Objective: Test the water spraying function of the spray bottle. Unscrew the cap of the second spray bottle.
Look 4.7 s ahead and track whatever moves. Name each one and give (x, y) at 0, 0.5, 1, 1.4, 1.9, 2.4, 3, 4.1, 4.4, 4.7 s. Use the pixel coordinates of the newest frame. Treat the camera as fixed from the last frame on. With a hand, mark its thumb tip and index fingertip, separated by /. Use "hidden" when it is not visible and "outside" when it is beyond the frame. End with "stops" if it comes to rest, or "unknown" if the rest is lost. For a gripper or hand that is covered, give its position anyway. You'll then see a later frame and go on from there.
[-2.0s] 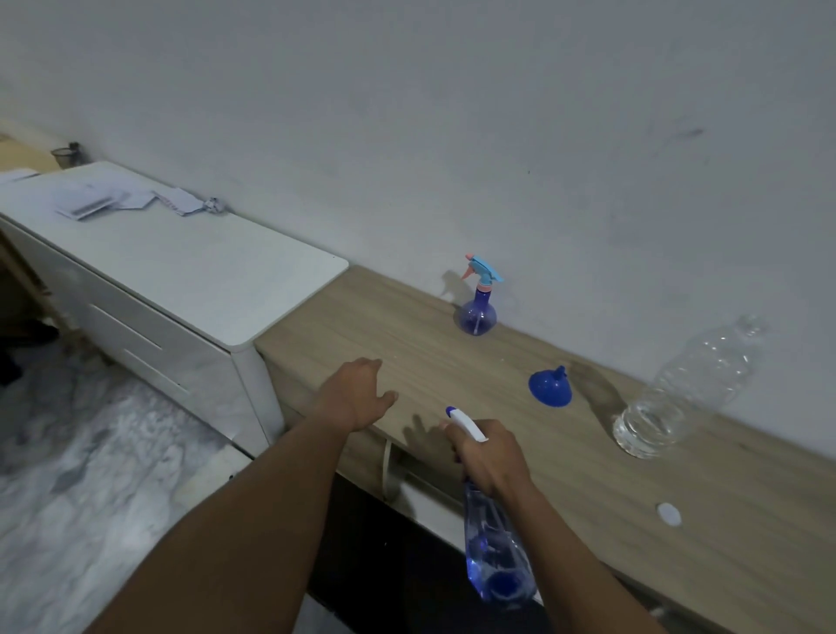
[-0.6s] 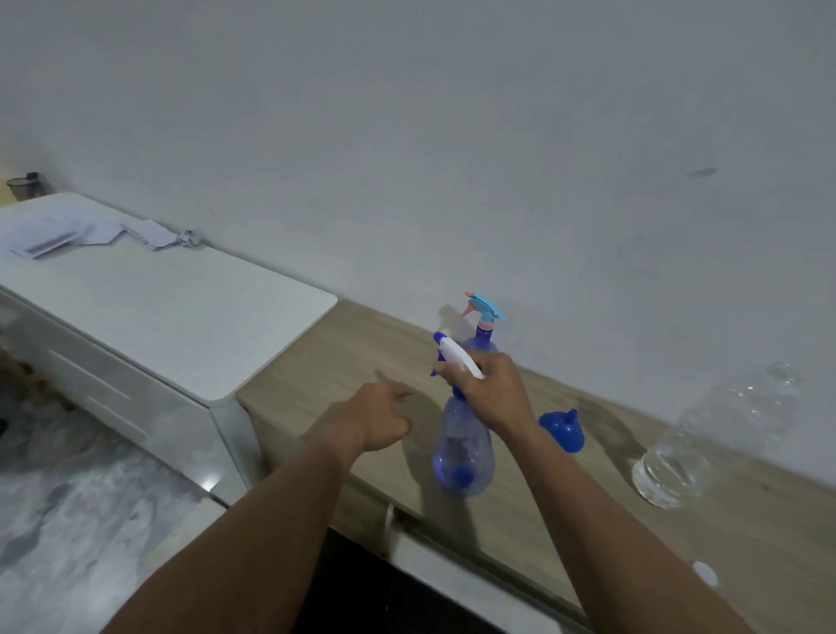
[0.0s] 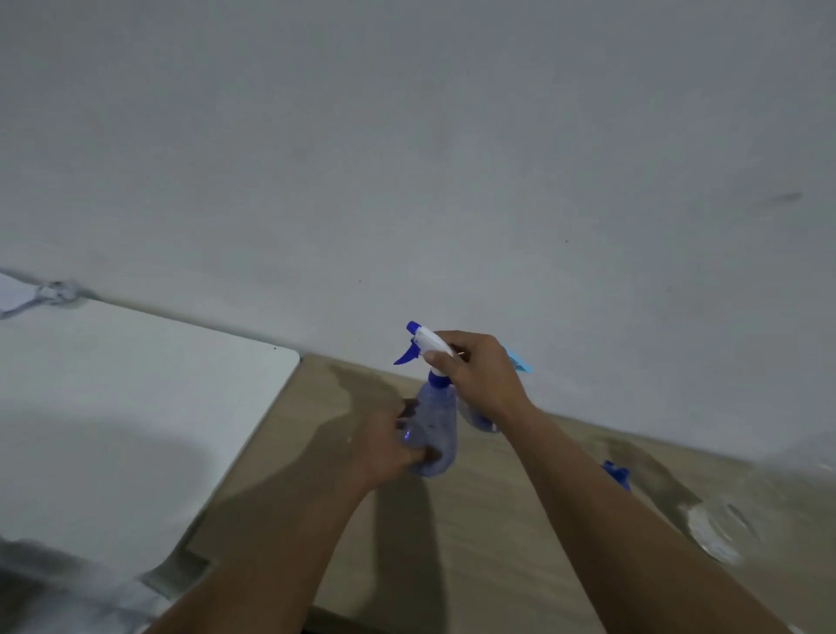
blue spray bottle with white head: (435, 413) (411, 375) stops
small round purple bottle: (478, 420) (478, 420) (478, 420) (492, 409) (532, 453) (616, 574) (613, 587) (611, 590) (591, 576) (592, 573)
light blue and pink spray head: (517, 363) (517, 363) (511, 361) (506, 360) (561, 397) (680, 537) (676, 551) (684, 560) (699, 563) (698, 559)
left hand: (439, 452)/(419, 414) (403, 396)/(400, 383) (414, 396)/(406, 376) (498, 423)/(479, 385) (552, 487)/(538, 436) (632, 598)/(626, 557) (634, 615)/(637, 570) (644, 622)/(652, 576) (655, 618)/(642, 566) (646, 609)/(635, 557)
right hand: (431, 351)/(425, 342) (422, 335)/(413, 319) (463, 333)/(464, 310) (511, 373)/(510, 360) (563, 414)/(561, 399) (659, 556)/(673, 546) (664, 568)/(662, 551) (656, 568)/(672, 545) (665, 569)/(671, 535) (660, 564)/(669, 541)

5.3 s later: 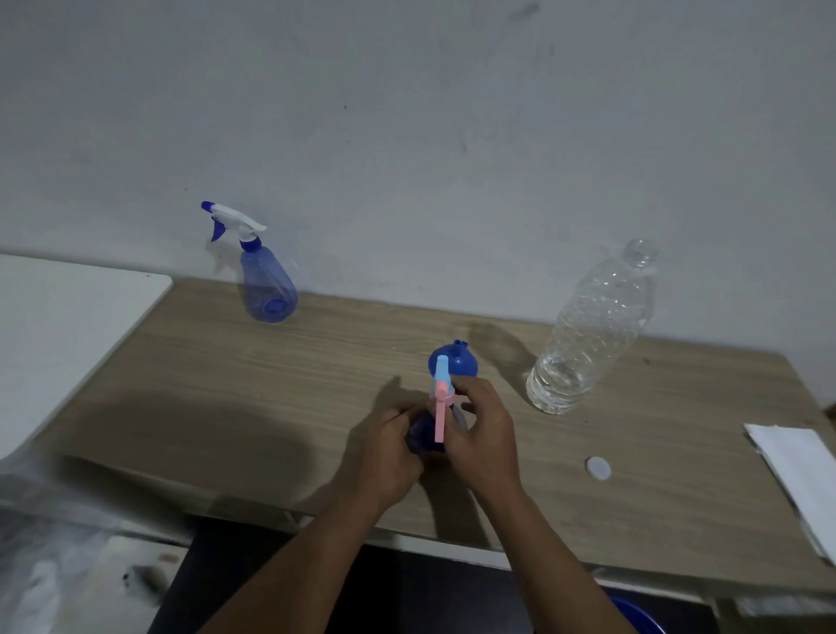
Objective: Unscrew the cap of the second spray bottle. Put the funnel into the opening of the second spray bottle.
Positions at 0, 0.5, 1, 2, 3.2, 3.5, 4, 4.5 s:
light blue and pink spray head: (443, 382) (462, 320) (502, 281) (489, 429) (492, 435) stops
blue funnel: (455, 361) (455, 361) (455, 361) (455, 361) (464, 341) (463, 340) (415, 353) (421, 380)
left hand: (439, 459)/(434, 412) (452, 459)/(436, 407) (424, 451)/(437, 425) (432, 449)/(428, 419) (429, 445)/(418, 408) (430, 444)/(420, 417) (426, 446)/(415, 418) (424, 447)/(415, 409)
right hand: (433, 400)/(438, 379) (456, 336)/(475, 286) (499, 307)/(514, 254) (493, 440)/(509, 427) (450, 350)/(475, 330) (448, 348)/(464, 304) (408, 380)/(433, 325) (409, 417)/(436, 354)

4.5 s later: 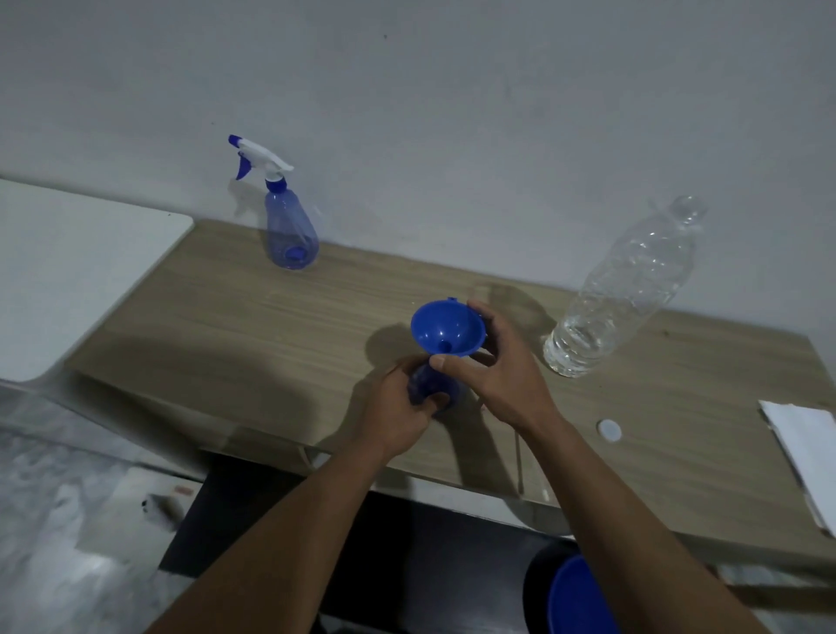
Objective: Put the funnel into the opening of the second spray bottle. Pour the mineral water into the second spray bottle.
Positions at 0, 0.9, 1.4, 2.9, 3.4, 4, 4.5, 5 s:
small round purple bottle: (435, 386) (441, 387) (445, 382) (454, 390) (449, 396) stops
clear plastic water bottle: (627, 286) (627, 286) (627, 286) (632, 336) (653, 378) (649, 393) (652, 389) (654, 382)
left hand: (443, 396)/(436, 359) (444, 395)/(440, 364) (476, 365)/(397, 304) (483, 354)/(445, 303) (484, 355)/(455, 304) stops
right hand: (434, 362)/(464, 303) (438, 356)/(468, 306) (580, 319)/(657, 298) (627, 392)/(637, 253) (657, 428)/(616, 289) (648, 432)/(590, 301) (653, 419)/(589, 296) (651, 414)/(584, 294)

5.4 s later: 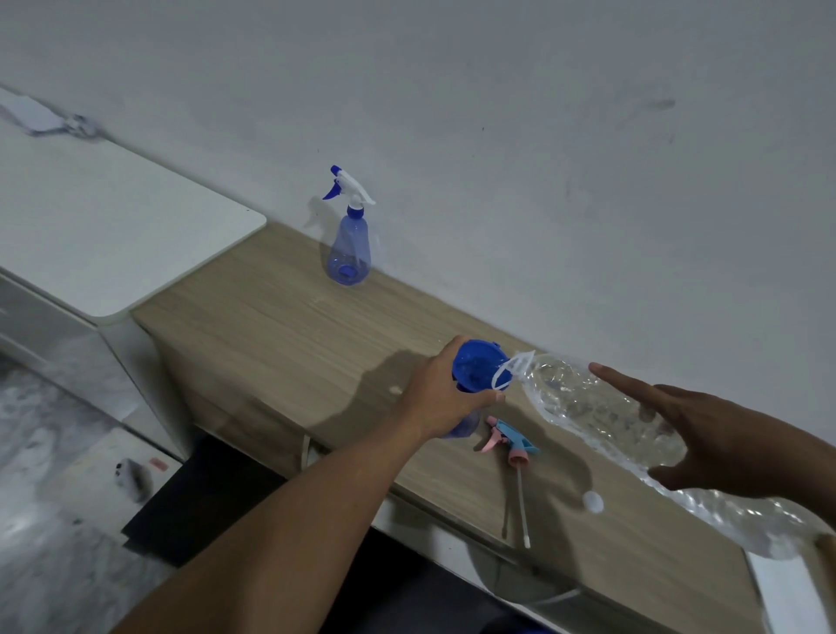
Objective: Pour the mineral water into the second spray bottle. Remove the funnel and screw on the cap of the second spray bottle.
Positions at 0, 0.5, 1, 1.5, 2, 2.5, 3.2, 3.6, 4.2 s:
blue funnel: (479, 366) (480, 367) (481, 368) (483, 367) (483, 367) (485, 367) (474, 363) (474, 362) (495, 358)
clear plastic water bottle: (650, 444) (648, 447) (596, 431) (622, 355) (608, 360) (616, 351) stops
left hand: (504, 392)/(487, 350) (507, 392)/(489, 350) (504, 397)/(489, 350) (505, 396)/(491, 353) (501, 397)/(493, 355) (508, 398)/(494, 353) (479, 420)/(463, 366) (465, 421)/(460, 403) (469, 416)/(462, 390)
right hand: (640, 475)/(604, 361) (637, 477)/(604, 369) (582, 476)/(602, 365) (572, 386)/(682, 329) (557, 377)/(659, 356) (575, 382)/(680, 374) (463, 378)/(489, 333) (463, 386)/(478, 329) (485, 385)/(491, 332)

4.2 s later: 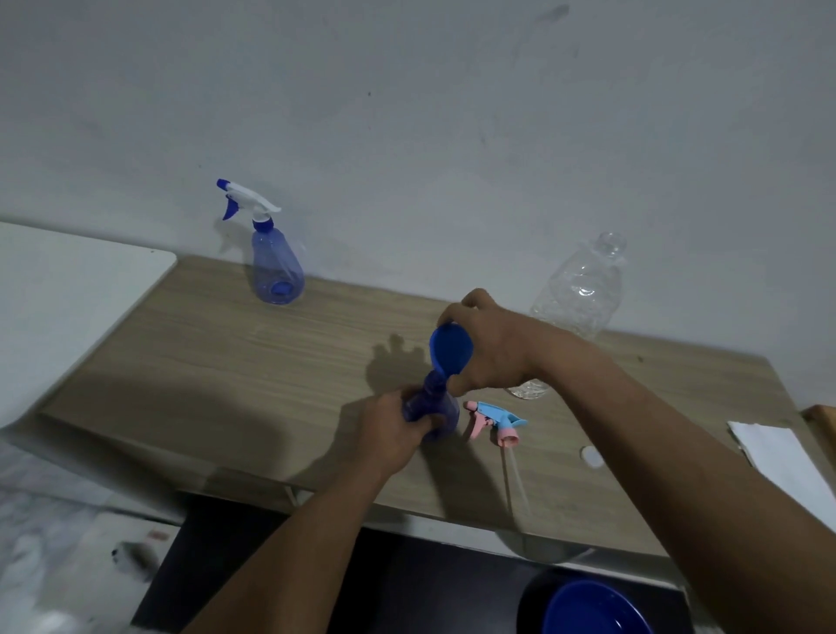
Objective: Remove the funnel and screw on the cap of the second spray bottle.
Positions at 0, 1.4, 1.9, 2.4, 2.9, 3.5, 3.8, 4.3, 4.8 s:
light blue and pink spray head: (496, 418) (496, 418) (496, 418) (489, 413) (504, 420) (492, 256) (437, 306) (427, 353) (429, 354)
right hand: (444, 385)/(439, 322) (435, 370)/(458, 337) (446, 381)/(458, 349) (488, 415)/(504, 395) (500, 423)/(505, 418) (496, 260)/(501, 260) (442, 309)/(447, 306) (429, 373)/(425, 352) (423, 380)/(433, 373)

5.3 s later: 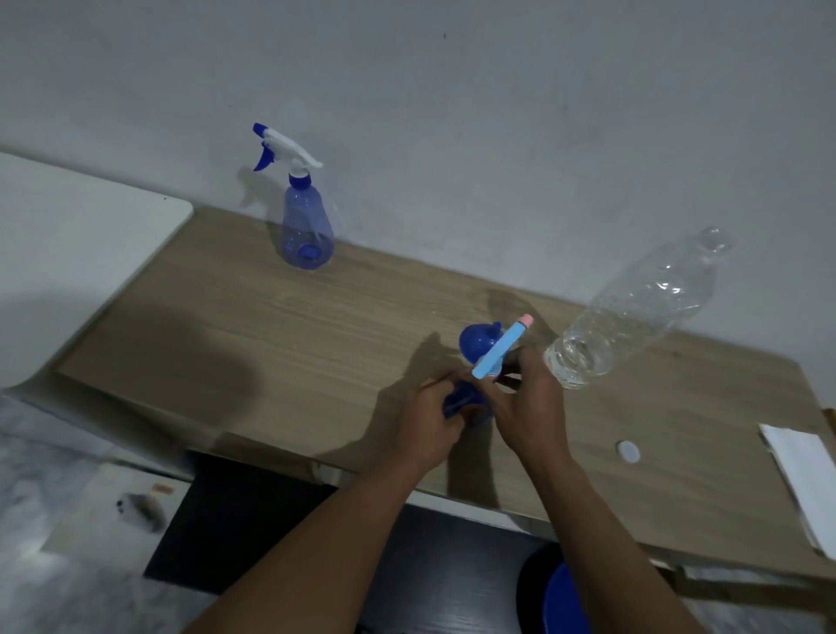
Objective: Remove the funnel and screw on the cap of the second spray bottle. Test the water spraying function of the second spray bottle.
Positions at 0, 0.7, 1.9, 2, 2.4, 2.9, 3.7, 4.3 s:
small round purple bottle: (466, 400) (465, 396) (460, 395) (461, 393) (463, 395) (461, 398) (465, 408) (466, 504)
light blue and pink spray head: (502, 348) (504, 345) (518, 353) (516, 351) (515, 352) (514, 353) (526, 349) (429, 413)
left hand: (477, 406)/(477, 379) (480, 405)/(477, 375) (474, 404)/(473, 372) (475, 405)/(477, 370) (475, 404)/(477, 370) (466, 417)/(477, 375) (459, 434)/(453, 397) (321, 391)/(295, 361)
right hand: (474, 374)/(490, 363) (485, 373)/(485, 363) (485, 370)/(489, 358) (488, 371)/(487, 359) (486, 370)/(485, 357) (485, 367)/(482, 361) (485, 370)/(516, 340) (398, 394)/(413, 422)

